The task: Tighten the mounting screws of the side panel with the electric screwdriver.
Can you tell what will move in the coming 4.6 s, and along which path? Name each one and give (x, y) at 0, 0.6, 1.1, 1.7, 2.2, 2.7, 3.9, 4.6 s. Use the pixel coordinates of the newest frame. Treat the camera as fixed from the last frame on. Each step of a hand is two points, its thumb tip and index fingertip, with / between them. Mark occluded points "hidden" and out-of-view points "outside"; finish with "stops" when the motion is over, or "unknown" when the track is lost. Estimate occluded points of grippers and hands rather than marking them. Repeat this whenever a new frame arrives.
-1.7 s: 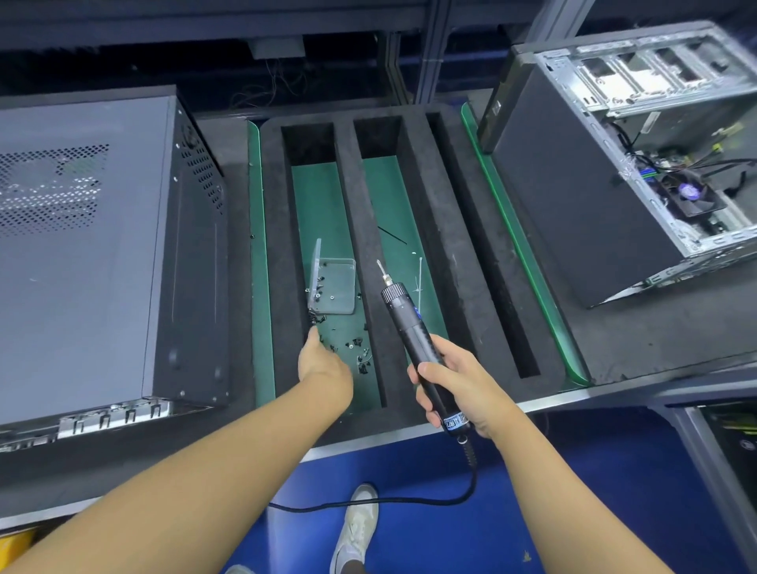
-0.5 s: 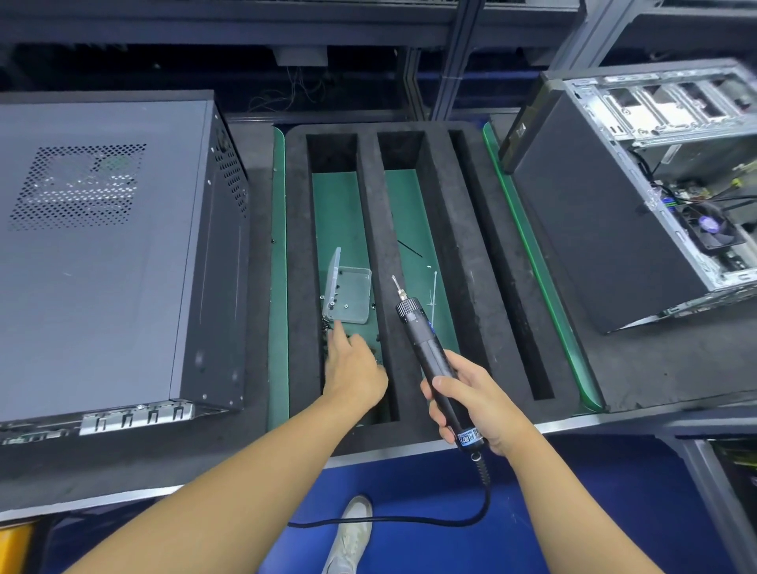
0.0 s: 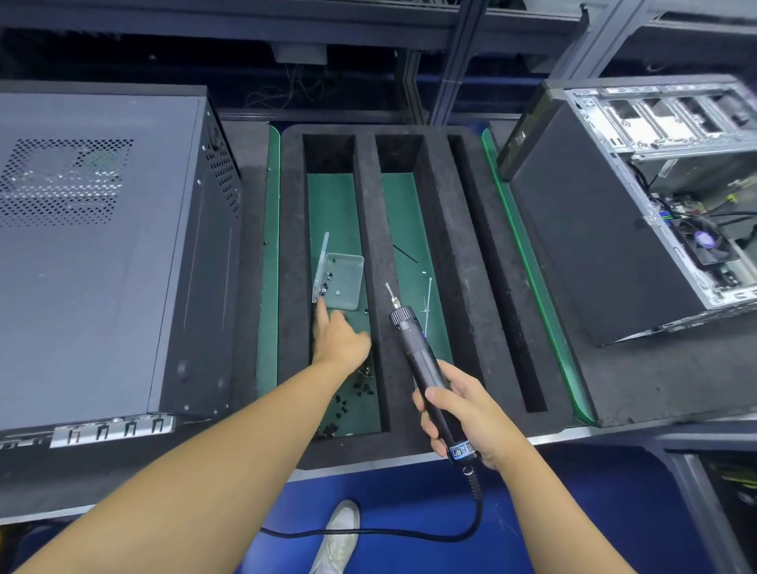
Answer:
black electric screwdriver: (427, 376) (429, 374) (429, 374) (437, 379) (428, 407) (411, 428) (418, 451) outside
small clear plastic box with open lid: (339, 279) (340, 253) stops
small screw: hidden hidden hidden hidden (365, 293) (342, 309) (348, 308) (100, 314)
left hand: (362, 332)/(349, 319) (338, 340)/(345, 329) (315, 300)/(322, 307) (363, 294)/(367, 284) (355, 311)/(356, 292) (327, 328)/(331, 314) (331, 338)/(335, 310) outside
right hand: (421, 393)/(408, 372) (423, 393)/(409, 370) (422, 395)/(409, 375) (429, 402)/(414, 370) (423, 439)/(407, 397) (403, 459)/(394, 425) (409, 492)/(390, 438) outside

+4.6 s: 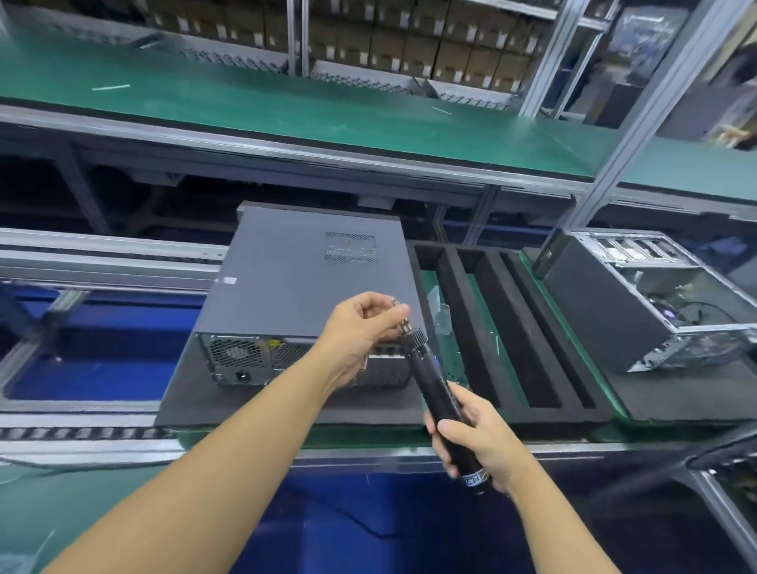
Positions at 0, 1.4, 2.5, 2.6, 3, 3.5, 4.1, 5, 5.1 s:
black electric screwdriver: (439, 398) (258, 441) (243, 441) (242, 441) (242, 447) (302, 451) (415, 352) (428, 337) (427, 338)
small screw: (394, 302) (265, 339) (268, 340) (268, 341) (266, 341) hidden hidden hidden hidden
left hand: (407, 309)/(398, 309) (255, 337)/(266, 309) (248, 332)/(267, 310) (248, 331)/(267, 310) (260, 343)/(268, 310) (266, 335)/(253, 327) (343, 291)/(315, 321) (385, 304)/(374, 321) (385, 304)/(376, 319)
right hand: (435, 428)/(430, 412) (236, 467)/(247, 433) (213, 456)/(228, 454) (210, 453)/(230, 450) (209, 464)/(228, 452) (280, 469)/(288, 449) (415, 350)/(408, 351) (425, 342)/(426, 344) (425, 344)/(426, 346)

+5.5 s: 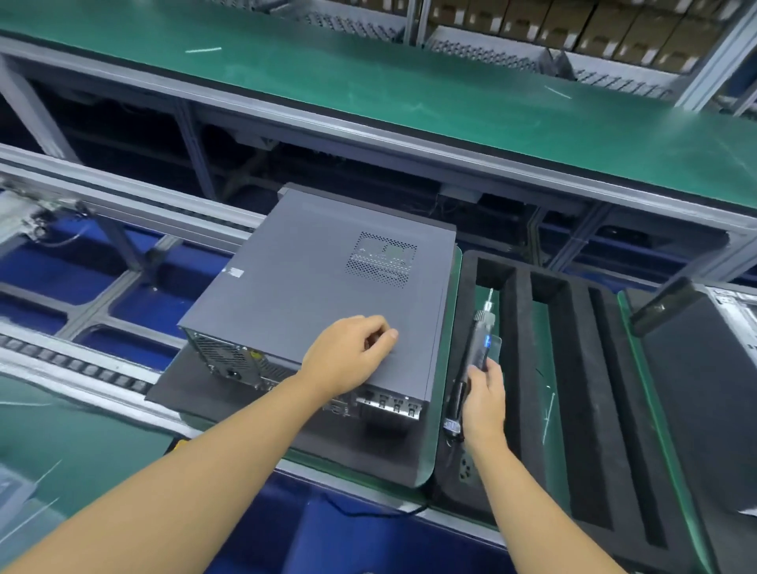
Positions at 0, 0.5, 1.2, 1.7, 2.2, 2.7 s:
black electric screwdriver: (471, 367) (256, 353) (88, 467) (79, 469) (53, 474) (61, 475)
left hand: (391, 331)/(385, 347) (247, 332)/(271, 337) (32, 476)/(54, 457) (39, 496)/(66, 478) (93, 463)/(113, 458) (92, 479)/(109, 476)
right hand: (468, 363)/(468, 353) (243, 357)/(234, 341) (71, 478)/(92, 461) (67, 485)/(95, 460) (160, 482)/(169, 459) (200, 520)/(192, 461)

